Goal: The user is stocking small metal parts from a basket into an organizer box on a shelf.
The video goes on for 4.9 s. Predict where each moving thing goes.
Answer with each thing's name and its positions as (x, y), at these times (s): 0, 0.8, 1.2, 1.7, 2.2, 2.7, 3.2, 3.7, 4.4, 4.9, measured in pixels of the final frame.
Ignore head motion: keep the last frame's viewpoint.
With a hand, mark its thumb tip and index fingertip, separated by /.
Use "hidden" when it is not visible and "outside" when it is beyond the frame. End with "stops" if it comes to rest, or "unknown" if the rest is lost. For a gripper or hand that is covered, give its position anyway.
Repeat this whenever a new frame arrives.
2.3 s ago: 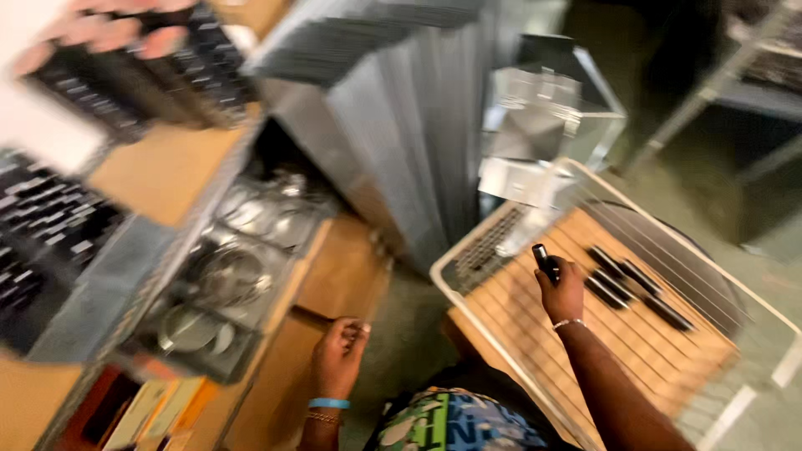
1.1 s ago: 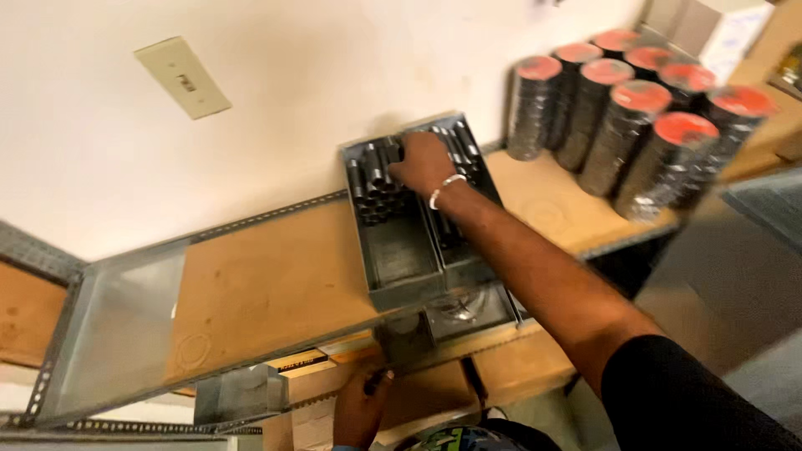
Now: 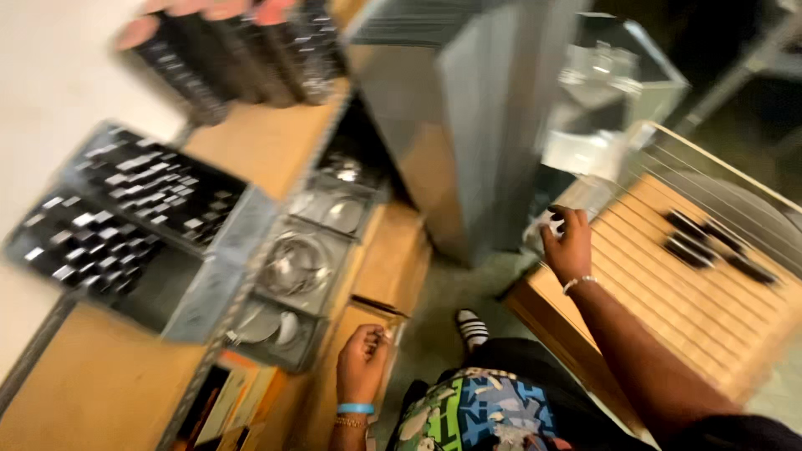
black threaded pipe nipple: (684, 253) (666, 257) (649, 253) (480, 212) (154, 221) (18, 267) hidden hidden hidden hidden
black threaded pipe nipple: (695, 247) (695, 247) (695, 247) (695, 247) (695, 247) (695, 247) (695, 247) (695, 247) (667, 258) (559, 211)
left hand: (386, 337)/(384, 334) (492, 310)/(484, 313) (484, 310)/(476, 308) (371, 350)/(357, 341) (301, 381)/(291, 382) (264, 394)/(265, 402) (324, 367)/(319, 366) (435, 329)/(430, 327) (492, 313)/(485, 314) (416, 348)/(412, 346)
right hand: (543, 226)/(550, 206) (659, 279)/(662, 253) (639, 262)/(649, 255) (474, 224)/(479, 204) (168, 226)/(183, 211) (46, 271)/(41, 252) (287, 171)/(278, 156) (619, 234)/(632, 214) (670, 265)/(665, 255) (546, 214)/(551, 208)

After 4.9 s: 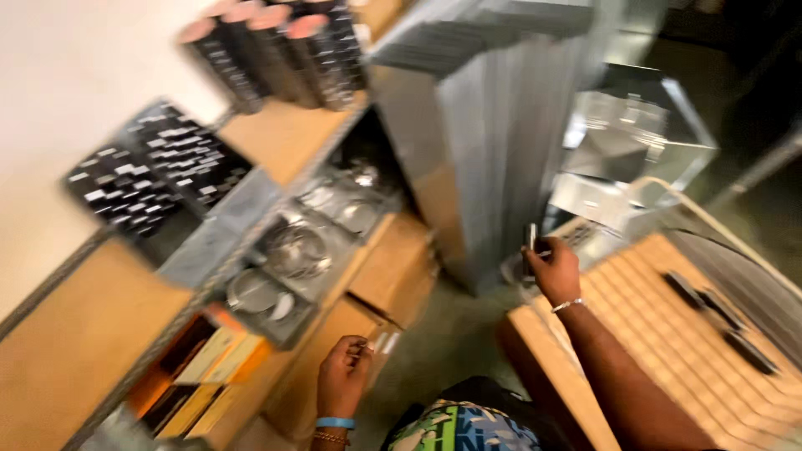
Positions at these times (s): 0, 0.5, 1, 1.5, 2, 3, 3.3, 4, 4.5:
black threaded pipe nipple: (531, 248) (234, 181) (78, 171) hidden hidden hidden hidden hidden hidden
black threaded pipe nipple: (684, 291) (684, 291) (684, 291) (684, 291) (684, 291) (639, 305) (634, 274) (290, 191) (178, 233)
left hand: (370, 348)/(368, 345) (277, 366)/(275, 367) (219, 371)/(227, 376) (249, 343)/(253, 347) (374, 319)/(369, 316) (441, 338)/(435, 341) (413, 339)/(410, 341) (308, 350)/(308, 351) (266, 347)/(271, 359)
right hand: (525, 250)/(534, 245) (249, 188)/(262, 182) (95, 179)/(106, 167) (208, 158)/(208, 146) (558, 271)/(569, 256) (636, 303)/(640, 296) (612, 270)/(617, 268) (306, 207)/(328, 193) (171, 230)/(179, 231)

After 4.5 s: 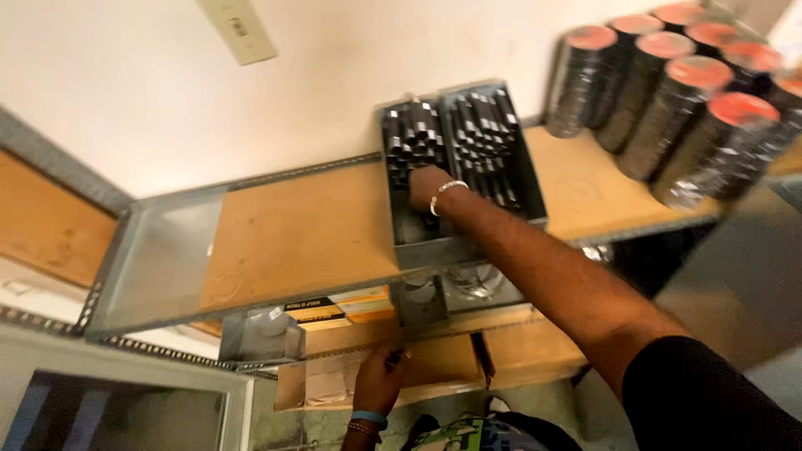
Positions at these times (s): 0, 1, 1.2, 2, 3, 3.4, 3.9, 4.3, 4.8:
black threaded pipe nipple: outside outside outside outside (544, 251) (432, 191) hidden hidden hidden
left hand: (410, 352)/(404, 359) (484, 408)/(479, 401) (520, 442)/(515, 432) outside (411, 379)/(409, 377) (383, 357)/(382, 357) (393, 338)/(389, 339) (434, 323)/(431, 320) (563, 373)/(557, 360)
right hand: (417, 193)/(421, 196) (768, 450)/(794, 441) outside outside (534, 247)/(551, 251) (431, 181)/(438, 180) (421, 168)/(419, 150) (647, 286)/(668, 271) outside

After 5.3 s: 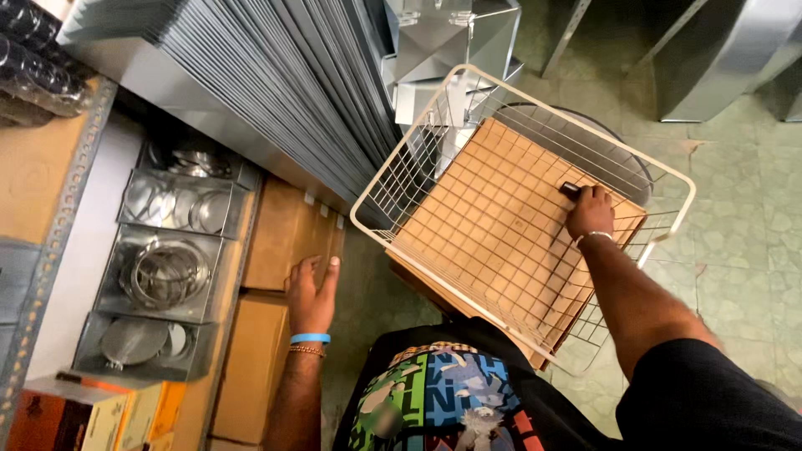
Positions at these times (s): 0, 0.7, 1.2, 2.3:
black threaded pipe nipple: (578, 194) (420, 181) outside hidden
left hand: (338, 260)/(322, 258) (261, 308)/(254, 313) (136, 424)/(137, 420) outside
right hand: (574, 209)/(583, 194) (422, 190)/(428, 172) outside outside

